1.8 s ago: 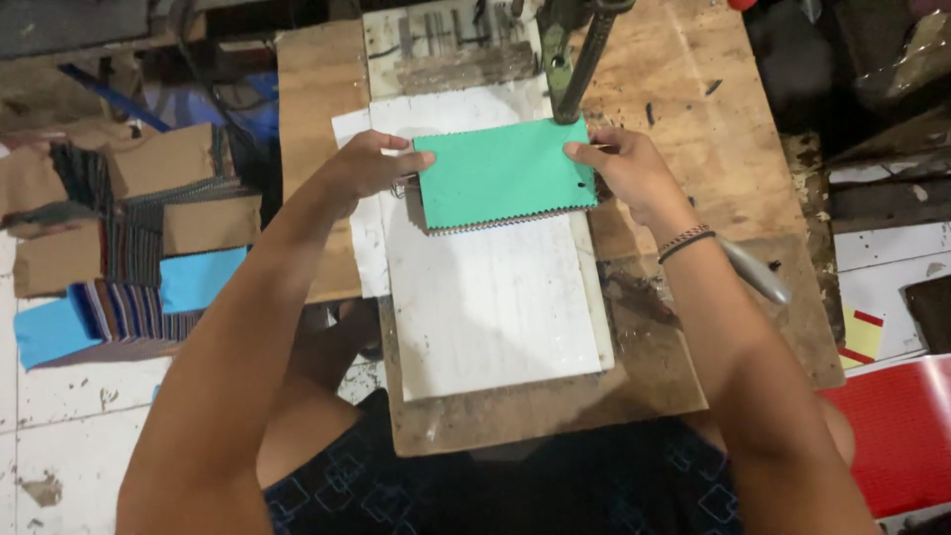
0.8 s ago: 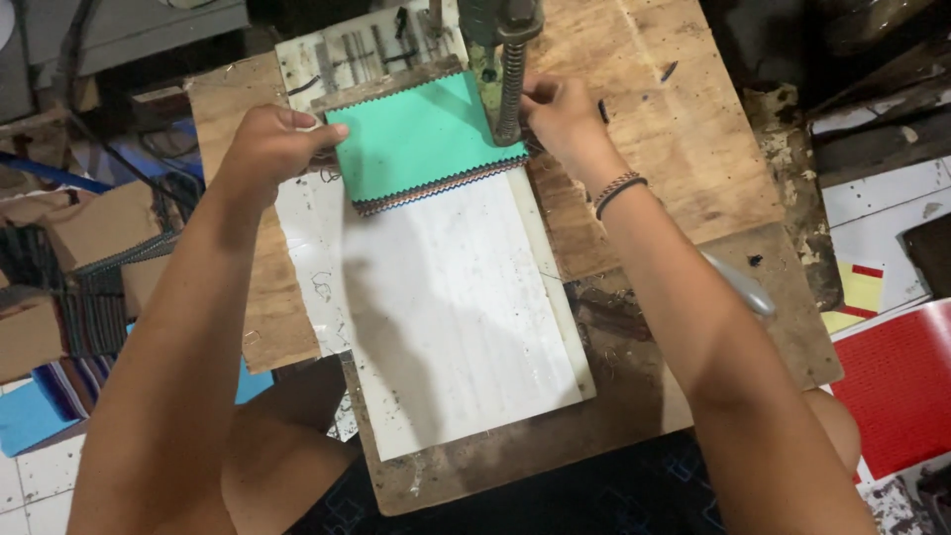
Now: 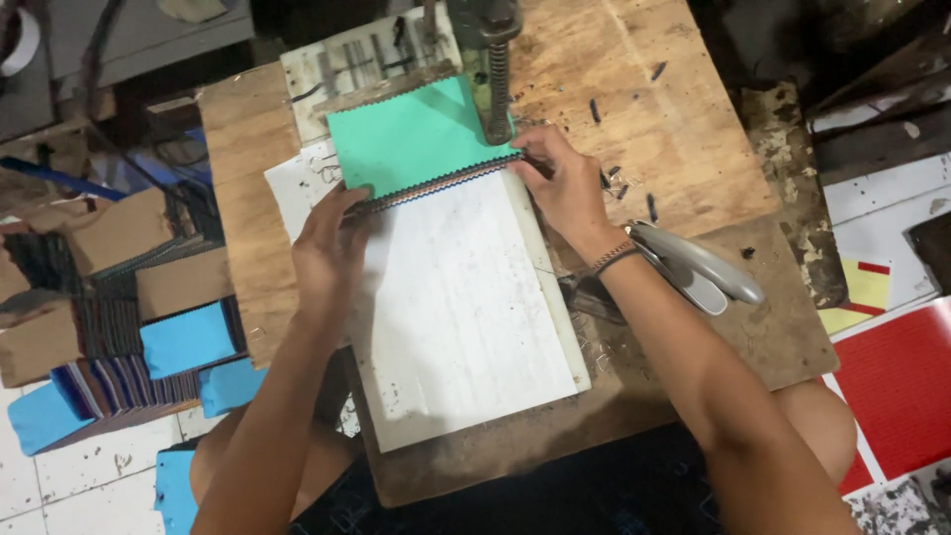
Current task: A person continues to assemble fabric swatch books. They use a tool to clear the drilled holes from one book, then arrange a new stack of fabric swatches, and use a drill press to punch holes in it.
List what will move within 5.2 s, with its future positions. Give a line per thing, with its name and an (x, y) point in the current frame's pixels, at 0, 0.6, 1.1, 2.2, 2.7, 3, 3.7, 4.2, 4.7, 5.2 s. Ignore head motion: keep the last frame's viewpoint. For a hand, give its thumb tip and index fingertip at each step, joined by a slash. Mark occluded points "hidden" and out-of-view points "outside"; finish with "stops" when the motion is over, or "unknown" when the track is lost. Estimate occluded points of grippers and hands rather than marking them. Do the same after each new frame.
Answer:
green-topped fabric swatch stack: (421, 141) (411, 140) (409, 139) (417, 144) (419, 149) (414, 149) (417, 149) (420, 149) (406, 152) (401, 145)
left hand: (365, 219)/(363, 193) (358, 217)/(353, 194) (362, 220)/(357, 197) (444, 206)/(389, 128) (422, 218)/(383, 142) (365, 229)/(359, 196) (428, 207)/(389, 131) (429, 211)/(388, 133) (411, 223)/(363, 138) (374, 229)/(310, 117)
right hand: (513, 163)/(514, 138) (502, 163)/(504, 138) (505, 166)/(508, 141) (512, 169)/(520, 152) (511, 174)/(518, 156) (510, 177)/(521, 154) (507, 180)/(519, 157) (509, 180)/(520, 159) (495, 181)/(509, 151) (484, 176)/(501, 140)

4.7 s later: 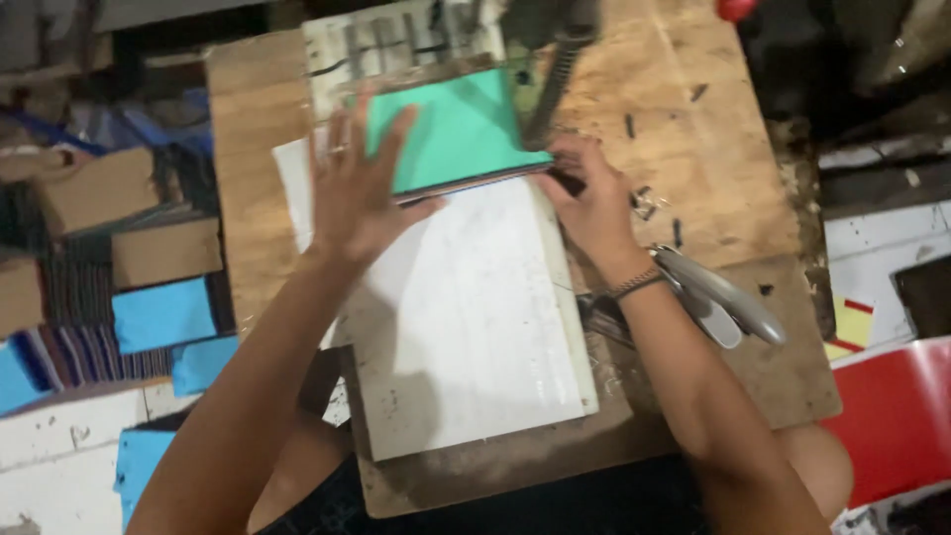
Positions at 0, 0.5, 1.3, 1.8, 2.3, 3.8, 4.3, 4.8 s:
green-topped fabric swatch stack: (453, 134) (451, 126) (450, 127) (458, 134) (455, 136) (473, 123) (474, 115) (475, 110)
drill press feed handle with red knobs: (734, 7) (734, 7) (734, 7) (734, 7) (734, 7) (734, 7) outside outside
left hand: (447, 208)/(413, 113) (409, 209)/(364, 83) (421, 216)/(401, 102) (436, 204)/(415, 121) (435, 203)/(415, 122) (537, 176)/(519, 85) (536, 163)/(530, 73) (537, 157)/(530, 70)
right hand: (537, 177)/(558, 149) (526, 171)/(550, 136) (557, 132)/(547, 108) (551, 91)/(540, 76) (545, 58)/(546, 86) unknown

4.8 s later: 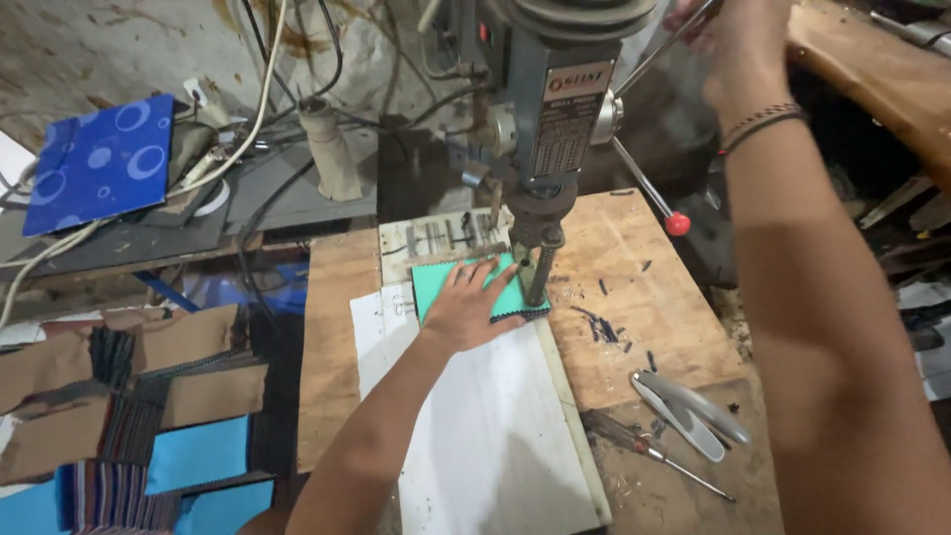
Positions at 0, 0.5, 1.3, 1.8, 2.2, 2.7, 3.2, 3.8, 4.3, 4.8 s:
drill press feed handle with red knobs: (624, 97) (628, 102) (643, 112) (642, 111) (642, 111) (625, 108) (621, 108) (640, 110) stops
right hand: outside (768, 18)/(732, 58) (686, 83)/(745, 136) (674, 100)/(724, 127) (675, 83)/(706, 131) (684, 81)/(719, 102) (680, 82)/(700, 110) (698, 80)/(727, 115) (701, 83)/(720, 108) (696, 88)/(732, 138)

